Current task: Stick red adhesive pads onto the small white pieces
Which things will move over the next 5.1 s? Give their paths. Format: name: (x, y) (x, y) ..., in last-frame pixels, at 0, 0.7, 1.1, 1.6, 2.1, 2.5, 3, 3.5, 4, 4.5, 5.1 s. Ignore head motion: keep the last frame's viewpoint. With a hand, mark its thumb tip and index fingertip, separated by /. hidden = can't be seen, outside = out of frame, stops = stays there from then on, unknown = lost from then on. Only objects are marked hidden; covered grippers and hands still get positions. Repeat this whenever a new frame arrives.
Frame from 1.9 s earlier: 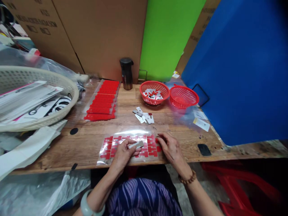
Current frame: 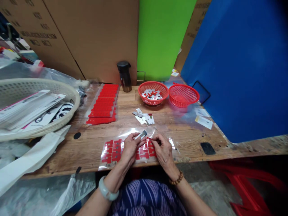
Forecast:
small white piece: (141, 136) (141, 150) (139, 153) (140, 154) (140, 154) (139, 153) (137, 152) (138, 153) stops
red adhesive pad: (150, 140) (147, 152) (143, 154) (144, 154) (144, 153) (144, 154) (143, 153) (143, 154) stops
left hand: (142, 137)/(139, 134) (141, 152)/(140, 146) (142, 155)/(141, 149) (143, 155)/(142, 149) (142, 155)/(142, 149) (144, 156)/(142, 150) (144, 155)/(140, 148) (145, 156)/(140, 150) (146, 157)/(141, 150) (144, 159)/(140, 151) (144, 159)/(141, 152)
right hand: (155, 141)/(153, 143) (152, 149)/(154, 151) (150, 153)/(149, 155) (150, 152)/(150, 154) (150, 153)/(150, 154) (150, 154)/(149, 155) (147, 155)/(148, 158) (150, 152)/(148, 154) (150, 153)/(148, 155) (149, 154)/(147, 156) (149, 151)/(146, 150)

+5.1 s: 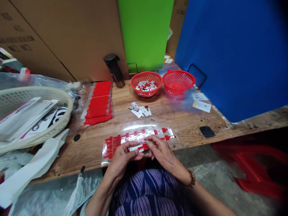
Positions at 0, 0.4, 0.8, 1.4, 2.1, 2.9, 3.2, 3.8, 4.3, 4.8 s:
small white piece: hidden hidden hidden hidden (137, 118) (147, 155) (148, 155) (140, 139) (141, 134) (141, 134)
left hand: (142, 151)/(139, 145) (142, 148)/(140, 146) (141, 143)/(139, 138) (136, 138)/(135, 137) (133, 133)/(134, 133) (148, 152)/(151, 157) (149, 153)/(151, 154) (141, 138)/(140, 139) (144, 133)/(142, 134) (145, 134)/(142, 133)
right hand: (147, 142)/(144, 142) (143, 145)/(144, 150) (143, 140)/(146, 143) (137, 104)/(137, 103) (138, 117)/(139, 122) (150, 145)/(147, 144) (152, 147)/(151, 144) (158, 139)/(154, 140) (156, 136)/(154, 138) (157, 137)/(153, 138)

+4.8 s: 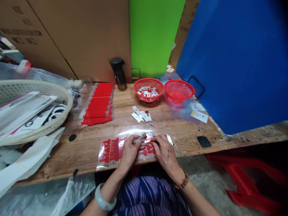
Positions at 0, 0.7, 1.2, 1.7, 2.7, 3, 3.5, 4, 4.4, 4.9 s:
small white piece: (140, 139) (140, 139) (140, 138) (142, 143) (142, 152) stops
red adhesive pad: hidden hidden (150, 146) (151, 146) (146, 152) stops
left hand: (145, 139)/(141, 138) (144, 139)/(141, 138) (143, 139)/(141, 137) (144, 146)/(142, 141) (146, 155)/(145, 147) (146, 156)/(146, 147) (145, 155)/(146, 147) (145, 155)/(146, 146) (147, 155)/(146, 147) (147, 151)/(145, 147)
right hand: (156, 143)/(152, 143) (155, 142)/(152, 144) (154, 147)/(154, 151) (156, 146)/(157, 147) (153, 151)/(152, 153) (153, 151)/(152, 153) (152, 150)/(152, 152) (152, 150)/(152, 152) stops

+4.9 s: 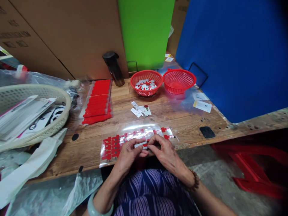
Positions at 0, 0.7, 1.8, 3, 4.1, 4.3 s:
left hand: (146, 146)/(145, 141) (146, 147)/(144, 143) (145, 146)/(142, 142) (145, 142)/(145, 142) (135, 137)/(137, 137) (136, 137)/(137, 138)
right hand: (151, 145)/(150, 147) (153, 144)/(150, 145) (155, 138)/(154, 130) (143, 143)/(147, 145) (149, 110)/(145, 108) (149, 109)/(147, 109)

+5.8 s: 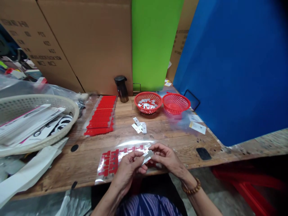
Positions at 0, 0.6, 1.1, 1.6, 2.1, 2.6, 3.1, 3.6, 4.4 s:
small white piece: (148, 157) (141, 154) (138, 153) (139, 153) (138, 153) (137, 151) (140, 161) (142, 163) (143, 163)
red adhesive pad: hidden hidden hidden hidden (149, 164) (153, 169) (148, 162) (147, 164) (147, 164)
left hand: (147, 157)/(146, 156) (143, 155)/(141, 152) (141, 154)/(138, 151) (142, 154)/(138, 151) (141, 153)/(138, 150) (140, 153)/(137, 149) (144, 166)/(143, 157) (146, 169)/(146, 160) (147, 168)/(147, 159)
right hand: (151, 158)/(150, 150) (163, 155)/(160, 152) (156, 163)/(153, 163) (156, 163)/(152, 161) (156, 165)/(156, 169) (158, 168)/(159, 171) (153, 160)/(154, 162) (152, 163)/(153, 165) (153, 162)/(152, 164)

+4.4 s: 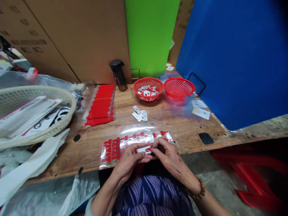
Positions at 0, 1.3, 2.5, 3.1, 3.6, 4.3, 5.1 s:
small white piece: (144, 149) (143, 148) (142, 150) (140, 152) (140, 155) (140, 158) (148, 103)
red adhesive pad: (148, 150) (148, 149) (148, 149) (145, 152) (147, 154) (146, 159) (153, 105)
left hand: (149, 153)/(148, 146) (148, 149)/(145, 145) (147, 150)/(144, 146) (146, 153)/(144, 148) (146, 156)/(144, 151) (148, 158)/(146, 155) (138, 146)/(139, 138)
right hand: (154, 148)/(154, 150) (154, 147)/(153, 148) (153, 147)/(152, 146) (146, 148)/(147, 150) (152, 145)/(149, 153) (147, 156)/(148, 158) (154, 102)/(155, 106)

